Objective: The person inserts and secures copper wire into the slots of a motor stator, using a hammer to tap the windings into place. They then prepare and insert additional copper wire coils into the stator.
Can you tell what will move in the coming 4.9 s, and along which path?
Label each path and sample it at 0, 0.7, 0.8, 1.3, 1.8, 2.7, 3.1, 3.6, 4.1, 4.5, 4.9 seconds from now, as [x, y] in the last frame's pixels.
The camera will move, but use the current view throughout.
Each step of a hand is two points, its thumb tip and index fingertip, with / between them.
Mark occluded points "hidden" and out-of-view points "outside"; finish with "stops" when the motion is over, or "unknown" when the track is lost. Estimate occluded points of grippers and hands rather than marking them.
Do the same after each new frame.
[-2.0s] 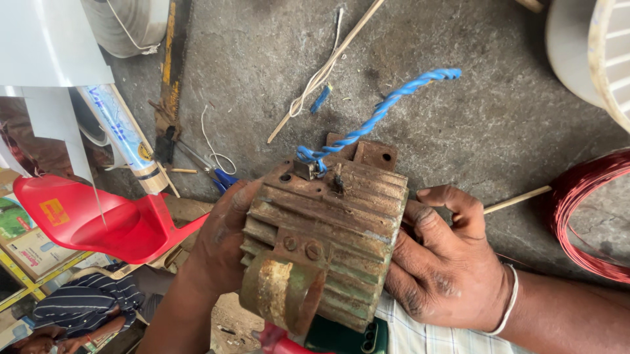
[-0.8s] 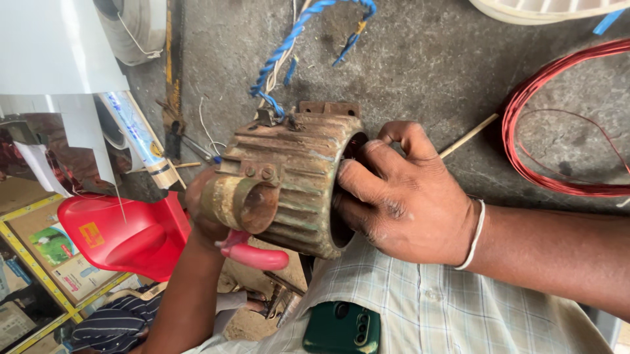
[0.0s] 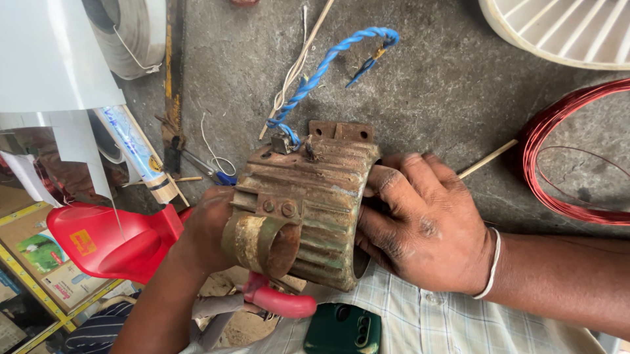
red copper wire coil: [370, 194] [372, 196] [371, 196] [380, 208] [387, 214] [387, 220] [387, 220] [377, 216] [359, 198] [361, 198] [366, 205]
left hand: [276, 241]/[279, 205] [279, 232]/[285, 207] [281, 230]/[286, 207] [284, 251]/[284, 215] [281, 249]/[278, 211] [280, 254]/[276, 223] [280, 252]/[276, 216] [279, 248]/[277, 219] [280, 230]/[276, 211] [280, 240]/[273, 210] [286, 229]/[281, 209]
right hand: [361, 237]/[354, 207] [362, 239]/[350, 205] [366, 241]/[351, 208] [373, 247]/[361, 220] [377, 254]/[366, 223] [383, 260]/[362, 226] [382, 259]/[359, 223] [379, 255]/[355, 228] [371, 242]/[348, 219] [373, 241]/[347, 212] [370, 245]/[345, 220]

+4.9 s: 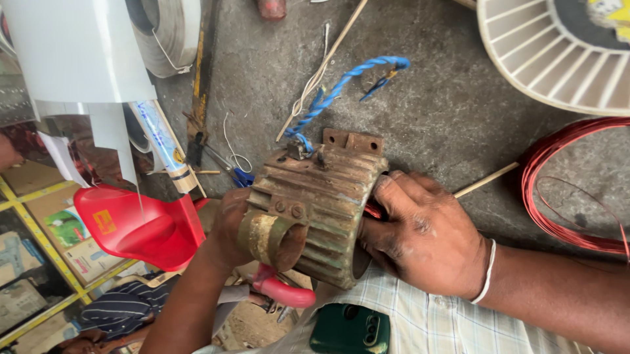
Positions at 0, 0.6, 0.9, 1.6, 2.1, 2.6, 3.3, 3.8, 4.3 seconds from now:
red copper wire coil: [372, 211] [382, 216] [383, 215] [381, 219] [380, 222] [383, 220] stops
left hand: [295, 227]/[292, 208] [303, 241]/[302, 216] [294, 245]/[293, 216] [289, 237]/[287, 215] [292, 244]/[292, 219] [291, 238]/[291, 215] [289, 237]/[287, 213] [290, 236]/[286, 215] [289, 242]/[287, 216]
right hand: [372, 250]/[350, 224] [371, 252]/[363, 225] [371, 255]/[359, 223] [376, 254]/[362, 227] [379, 260]/[365, 231] [380, 257]/[364, 228] [382, 256]/[365, 229] [373, 259]/[361, 228] [384, 264]/[370, 241]

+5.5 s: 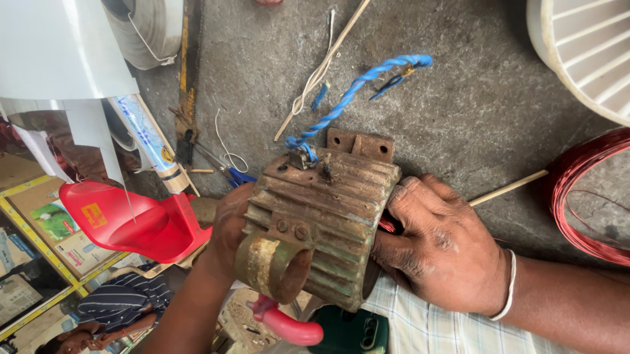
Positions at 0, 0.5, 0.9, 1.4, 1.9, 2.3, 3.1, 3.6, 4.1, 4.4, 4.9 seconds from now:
red copper wire coil: [387, 226] [390, 226] [385, 224] [383, 224] [376, 229] [391, 226] [395, 224] [401, 218] stops
left hand: [294, 245]/[286, 210] [294, 245]/[294, 218] [284, 230]/[285, 204] [278, 233]/[281, 201] [278, 231]/[285, 201] [285, 239]/[283, 213] [297, 251]/[295, 222] [290, 242]/[290, 216] [299, 252]/[298, 217] stops
right hand: [385, 266]/[368, 241] [383, 264]/[371, 239] [389, 261]/[370, 231] [381, 264]/[363, 232] [388, 272]/[367, 245] [389, 268]/[370, 242] [385, 264]/[368, 241] [379, 262]/[373, 226] [382, 260]/[374, 229] [378, 262]/[363, 229] [387, 264]/[370, 236]

